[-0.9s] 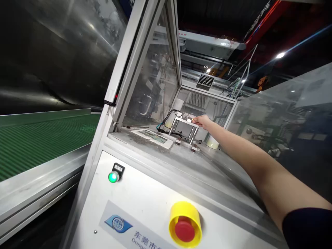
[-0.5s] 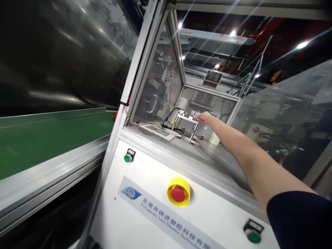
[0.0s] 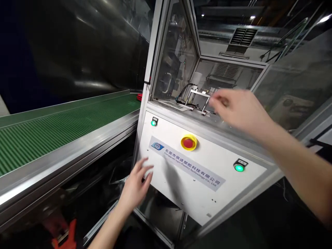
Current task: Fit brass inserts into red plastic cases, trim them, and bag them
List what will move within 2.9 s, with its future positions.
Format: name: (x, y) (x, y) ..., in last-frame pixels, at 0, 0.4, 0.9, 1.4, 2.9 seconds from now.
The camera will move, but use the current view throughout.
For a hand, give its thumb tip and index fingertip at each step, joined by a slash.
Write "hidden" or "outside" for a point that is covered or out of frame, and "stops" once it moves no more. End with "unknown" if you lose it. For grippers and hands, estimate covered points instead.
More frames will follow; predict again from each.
left hand: (149, 175)/(153, 170) (155, 141)/(160, 141) (152, 145)/(157, 141) (142, 170)/(149, 165) unknown
right hand: (214, 102)/(213, 104) (237, 185)/(237, 178) (234, 189)/(236, 185) unknown

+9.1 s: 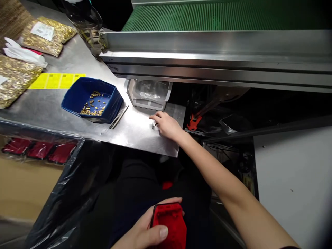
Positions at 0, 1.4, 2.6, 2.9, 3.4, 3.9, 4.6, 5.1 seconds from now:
red and black plastic case: (170, 224) outside outside outside outside outside outside outside
metal nail clipper: (154, 125) hidden hidden hidden outside outside hidden outside
left hand: (165, 230)/(177, 201) outside outside outside outside outside outside outside
right hand: (160, 124)/(152, 121) outside outside outside outside outside outside outside/(209, 245)

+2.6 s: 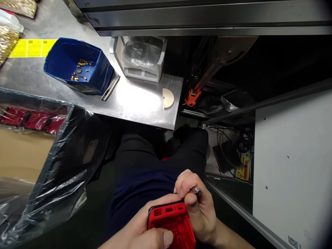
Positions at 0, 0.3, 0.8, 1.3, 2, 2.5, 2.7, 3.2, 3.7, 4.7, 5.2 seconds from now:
red and black plastic case: (172, 224) (174, 225) (173, 224) (172, 224) (175, 224) (175, 231) (175, 235) (180, 235) (169, 218) (166, 217) (171, 228)
metal nail clipper: hidden hidden hidden hidden hidden (225, 210) hidden hidden (201, 169) (159, 220) (156, 220)
left hand: (180, 236)/(191, 215) (182, 237)/(190, 211) (181, 232)/(189, 218) (177, 232)/(186, 222) (183, 230)/(194, 213) (178, 236)/(186, 207) (182, 246)/(188, 231) (186, 245)/(197, 223) (159, 230)/(177, 190) (177, 246)/(181, 193) (173, 243)/(188, 188)
right hand: (191, 201)/(182, 201) (190, 205)/(181, 204) (196, 198)/(186, 197) (198, 196)/(187, 193) (196, 218)/(186, 206) (205, 195)/(193, 191) (194, 218)/(178, 206) (204, 220)/(190, 212) (197, 170)/(192, 164) (171, 207)/(167, 202) (173, 208)/(167, 202)

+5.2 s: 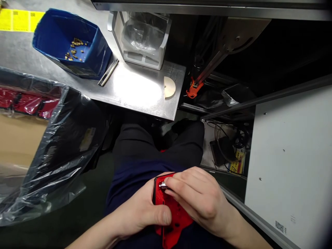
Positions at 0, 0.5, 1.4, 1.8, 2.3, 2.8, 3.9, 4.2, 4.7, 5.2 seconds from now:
red and black plastic case: (170, 209) (170, 208) (168, 195) (166, 193) (172, 205) (168, 214) (152, 177) (155, 174) (156, 172) (165, 172)
metal nail clipper: (164, 185) (163, 184) (176, 186) (172, 200) (197, 191) (207, 156) (172, 187) (177, 183) (178, 178) (187, 176)
left hand: (173, 221)/(187, 174) (170, 213)/(188, 177) (177, 222)/(182, 178) (177, 227)/(181, 180) outside/(184, 181) outside/(179, 177) unknown
right hand: (172, 192)/(166, 186) (171, 191)/(164, 184) (175, 195)/(173, 191) (173, 208)/(171, 198) (198, 190)/(196, 186) (209, 159)/(200, 155) (164, 198)/(162, 196) (165, 189)/(167, 192) (165, 185)/(167, 186) (177, 182)/(175, 185)

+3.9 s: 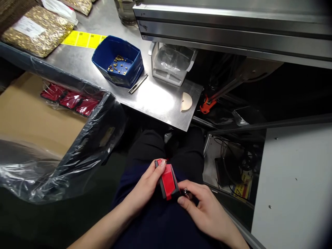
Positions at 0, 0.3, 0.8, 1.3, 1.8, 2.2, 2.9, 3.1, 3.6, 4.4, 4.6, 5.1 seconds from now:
red and black plastic case: (168, 180) (170, 177) (172, 175) (179, 177) (177, 174) (177, 174) (171, 170) (169, 169) (169, 170) (168, 172) (166, 174) (171, 166)
metal nail clipper: (185, 192) (190, 190) (191, 185) (200, 184) (193, 186) (191, 185) (180, 183) (176, 182) (178, 184) (175, 187) (175, 189) (180, 180)
right hand: (179, 201)/(176, 199) (179, 193)/(180, 196) (180, 189)/(180, 191) (191, 188)/(187, 191) (186, 186)/(181, 190) (184, 187)/(180, 193) (176, 189)/(176, 187) (173, 188)/(174, 185) (177, 188)/(175, 184) (175, 188)/(176, 193) (176, 189)/(174, 193) (176, 181)/(174, 184)

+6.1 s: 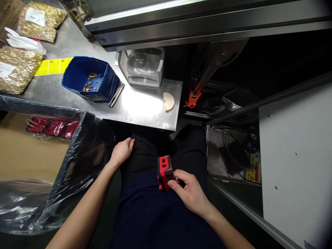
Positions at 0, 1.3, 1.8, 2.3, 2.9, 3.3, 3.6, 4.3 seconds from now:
red and black plastic case: (165, 172) (167, 181) (158, 182) (166, 175) (184, 162) (180, 169) (174, 179) (170, 173)
metal nail clipper: (178, 181) (180, 189) (171, 187) (178, 181) (195, 167) (196, 173) (191, 198) (184, 173)
right hand: (169, 181)/(171, 187) (170, 190)/(173, 195) (162, 191)/(167, 195) (169, 183)/(174, 189) (188, 166)/(189, 173) (187, 174)/(185, 177) (175, 200)/(172, 198) (173, 174)/(177, 182)

